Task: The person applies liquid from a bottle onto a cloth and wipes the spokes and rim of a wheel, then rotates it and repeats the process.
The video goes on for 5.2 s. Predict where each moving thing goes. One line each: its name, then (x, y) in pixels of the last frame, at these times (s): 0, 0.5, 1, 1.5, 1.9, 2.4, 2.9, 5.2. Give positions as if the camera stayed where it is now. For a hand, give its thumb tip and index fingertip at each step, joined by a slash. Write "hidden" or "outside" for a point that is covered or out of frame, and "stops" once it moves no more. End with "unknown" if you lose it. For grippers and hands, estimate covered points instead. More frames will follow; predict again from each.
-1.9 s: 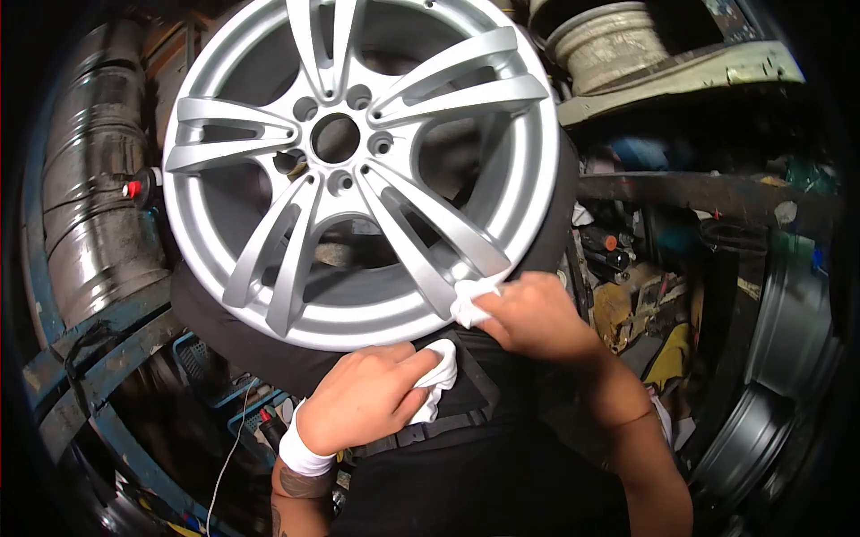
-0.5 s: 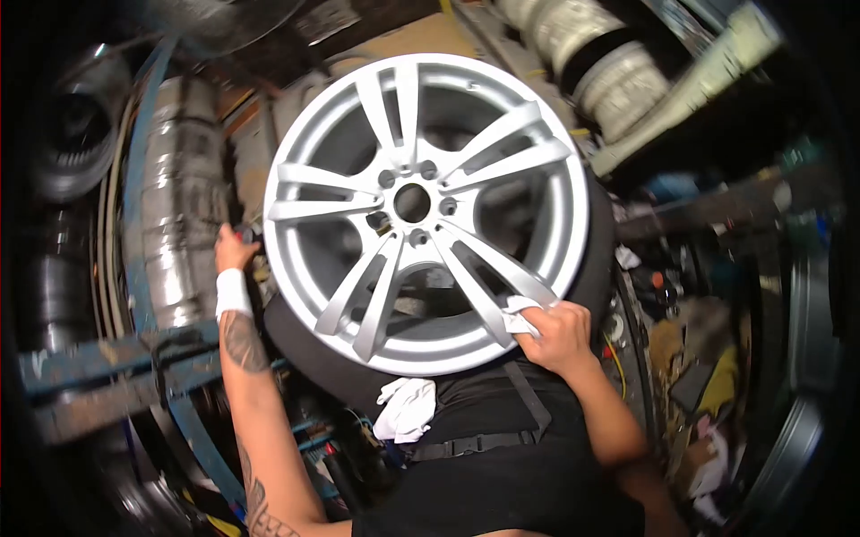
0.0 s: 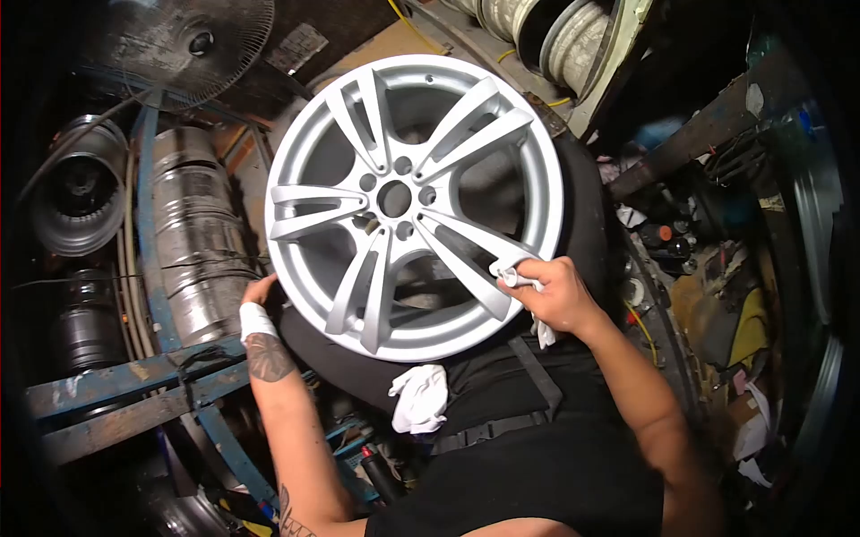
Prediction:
black compound bottle with red cap: (248, 254) (235, 247) (321, 288) (324, 308) (290, 303) (283, 311) (240, 282) (266, 270)
white polishing cloth: (519, 279) (497, 328) (467, 312) (439, 322) (448, 324) (426, 329) (461, 315) (460, 304)
left hand: (276, 272)/(261, 277) (220, 273)/(231, 263) (290, 340)/(311, 245) (274, 327)/(324, 268) (245, 337)/(285, 263) (247, 346)/(277, 278) (223, 276)/(250, 259) (455, 444)/(494, 395)
right hand: (504, 283)/(504, 277) (507, 283)/(460, 295) (445, 300)/(430, 298) (413, 344)/(424, 340) (425, 309)/(421, 321) (428, 305)/(403, 318) (467, 277)/(433, 293) (473, 252)/(438, 268)

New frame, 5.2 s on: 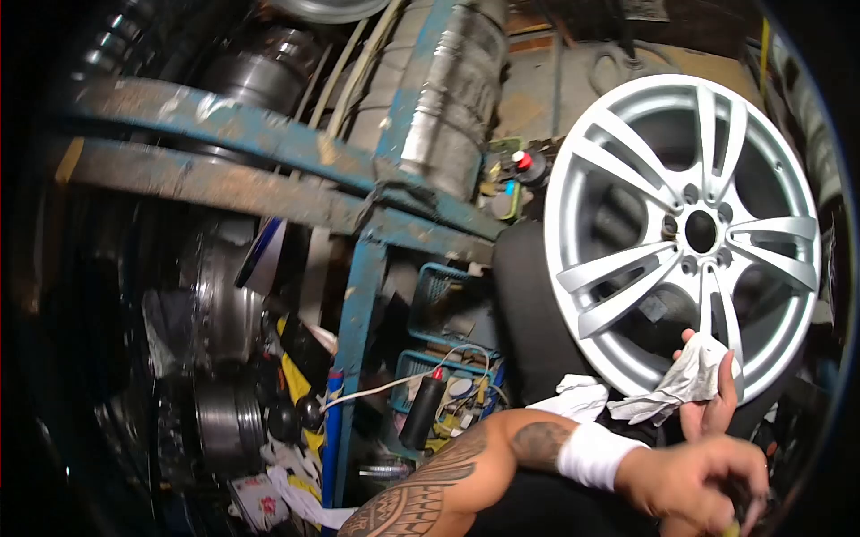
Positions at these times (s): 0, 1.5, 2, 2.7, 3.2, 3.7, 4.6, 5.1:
white polishing cloth: (688, 376) hidden hidden (698, 370) (711, 377) (701, 372) (751, 416) (708, 401)

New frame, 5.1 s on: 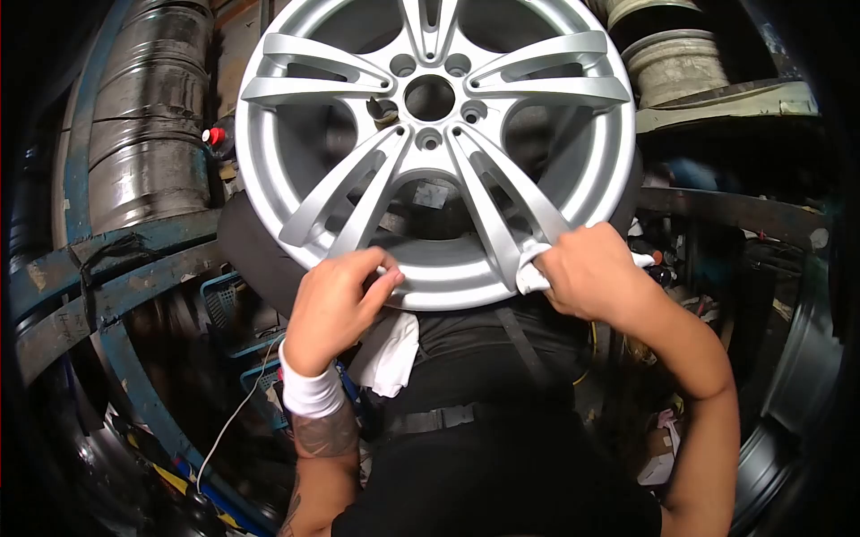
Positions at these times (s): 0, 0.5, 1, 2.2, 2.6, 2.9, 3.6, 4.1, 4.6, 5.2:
white polishing cloth: (533, 268) (542, 277) (533, 268) (532, 281) (538, 280) (540, 263) (540, 272) (544, 267) (631, 263) (542, 285)
crumpled white cloth: (388, 352) (388, 352) (350, 329) (434, 256) (455, 269) (453, 268) (455, 266) (514, 262) (546, 264) (508, 335)
left hand: (395, 274)/(384, 272) (364, 249)/(343, 272) (351, 330)/(337, 319) (410, 240)/(389, 234) (441, 260)/(424, 257) (439, 259)/(420, 257) (444, 254)/(426, 252) (494, 269)/(492, 255) (551, 289)/(543, 283) (495, 335)/(493, 309)
right hand: (556, 284)/(561, 276) (558, 292)/(558, 290) (554, 283)/(552, 275) (552, 288)/(554, 285) (564, 293)/(568, 291) (551, 283)/(552, 276) (550, 291)/(549, 279) (551, 295)/(551, 285) (622, 258)/(606, 262) (553, 305)/(557, 290)

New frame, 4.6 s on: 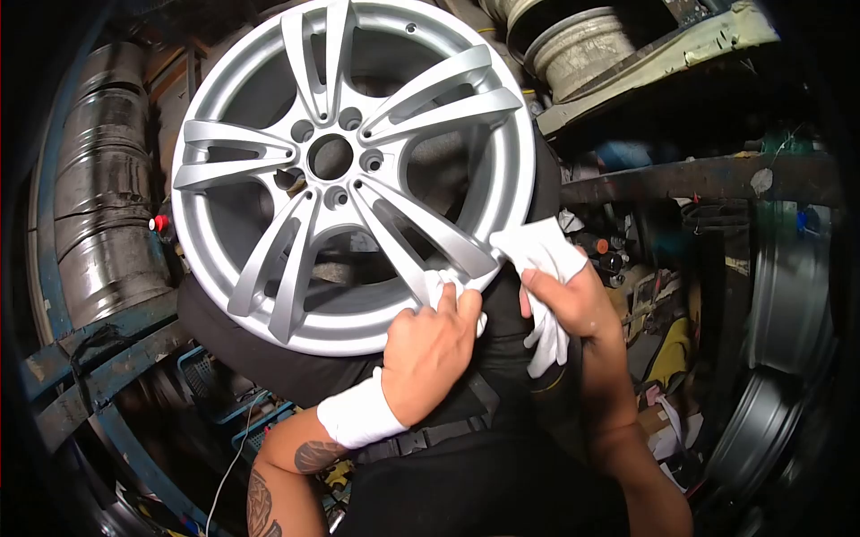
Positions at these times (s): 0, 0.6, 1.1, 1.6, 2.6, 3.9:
white polishing cloth: (542, 271) (464, 309) (453, 288) hidden hidden hidden
crumpled white cloth: (450, 294) (429, 367) (409, 332) (520, 333) (527, 313) (545, 347)
left hand: (468, 313)/(458, 310) (423, 366)/(414, 343) (397, 315)/(374, 320) (513, 285)/(484, 279) (530, 260)/(508, 247) (554, 302)/(539, 279)
right hand: (528, 269)/(516, 276) (478, 326)/(480, 311) (471, 305)/(480, 308) (467, 331)/(477, 319) (468, 324)/(468, 280) (481, 311)/(488, 270)

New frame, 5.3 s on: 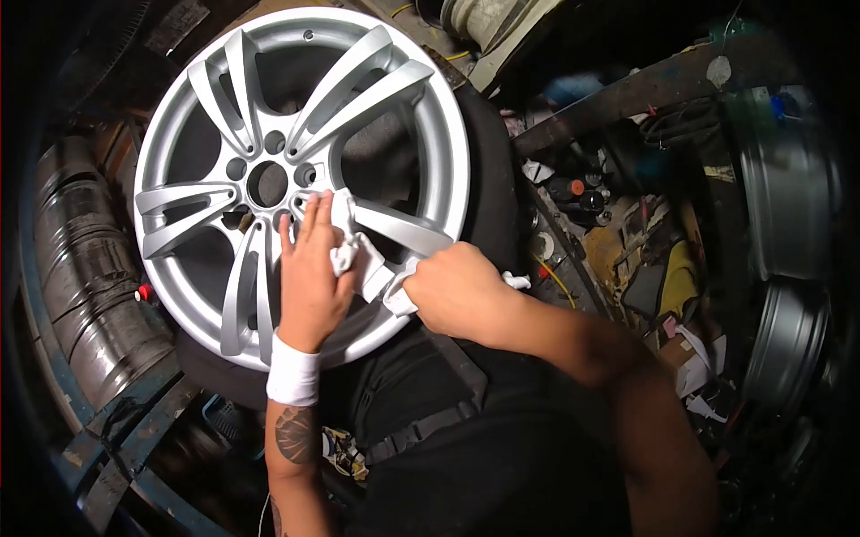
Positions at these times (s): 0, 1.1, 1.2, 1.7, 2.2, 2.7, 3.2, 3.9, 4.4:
silver alloy wheel: (273, 185) (266, 188) (265, 187) (265, 186) (267, 184) (268, 181) (272, 179) (270, 165) (267, 183)
white polishing cloth: (400, 290) (414, 285) (423, 295) (474, 198) (456, 133) (478, 251) (458, 122) (530, 163) (530, 157)
crumpled white cloth: (353, 247) (330, 242) (329, 242) (334, 243) (336, 244) (338, 243) (329, 242) (500, 208) (513, 174)
left hand: (349, 252)/(333, 213) (313, 229)/(299, 231) (314, 228)/(300, 231) (321, 230)/(305, 235) (320, 236)/(307, 241) (321, 237)/(307, 245) (313, 241)/(300, 246) (493, 232)/(479, 229) (511, 176)/(489, 152)
right hand: (427, 300)/(435, 296) (437, 289)/(447, 286) (447, 304)/(458, 299) (477, 201)/(452, 179) (457, 145)/(438, 123) (467, 249)/(452, 229) (456, 135)/(440, 107) (506, 159)/(505, 143) (506, 159)/(502, 148)

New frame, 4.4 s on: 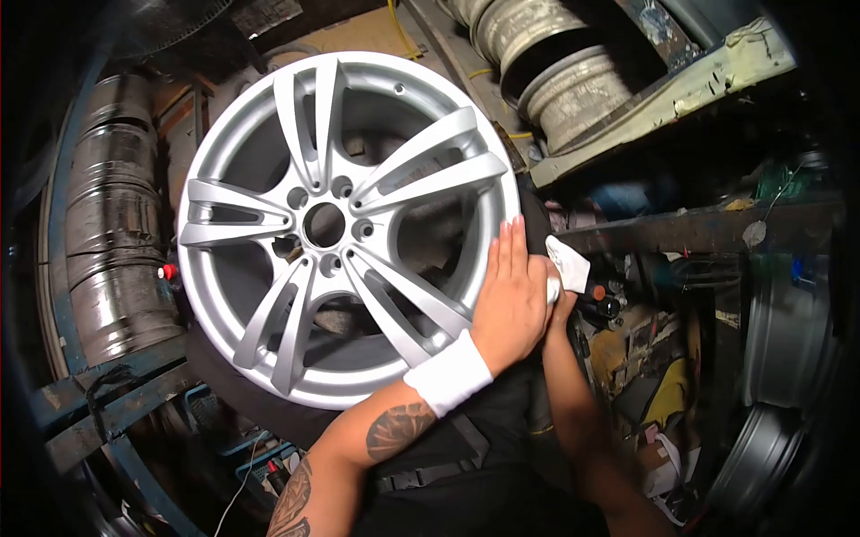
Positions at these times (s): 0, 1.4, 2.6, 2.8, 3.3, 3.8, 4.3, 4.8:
white polishing cloth: (567, 264) (528, 274) (402, 33) (446, 54) (526, 160) (546, 245) (556, 248) (553, 237)
crumpled white cloth: (552, 290) (384, 426) (367, 382) (369, 381) (371, 383) (372, 380) (373, 380) (477, 396)
left hand: (550, 290)/(537, 265) (387, 435)/(375, 425) (357, 376)/(342, 382) (357, 378)/(342, 382) (359, 379)/(345, 382) (359, 373)/(345, 375) (358, 372)/(345, 374) (476, 389)/(468, 370)
right hand: (545, 263)/(545, 250) (514, 275)/(505, 257) (365, 63)/(399, 51) (409, 75)/(439, 73) (495, 156)/(497, 158) (501, 250)/(532, 222) (499, 269)/(547, 221) (510, 238)/(537, 211)

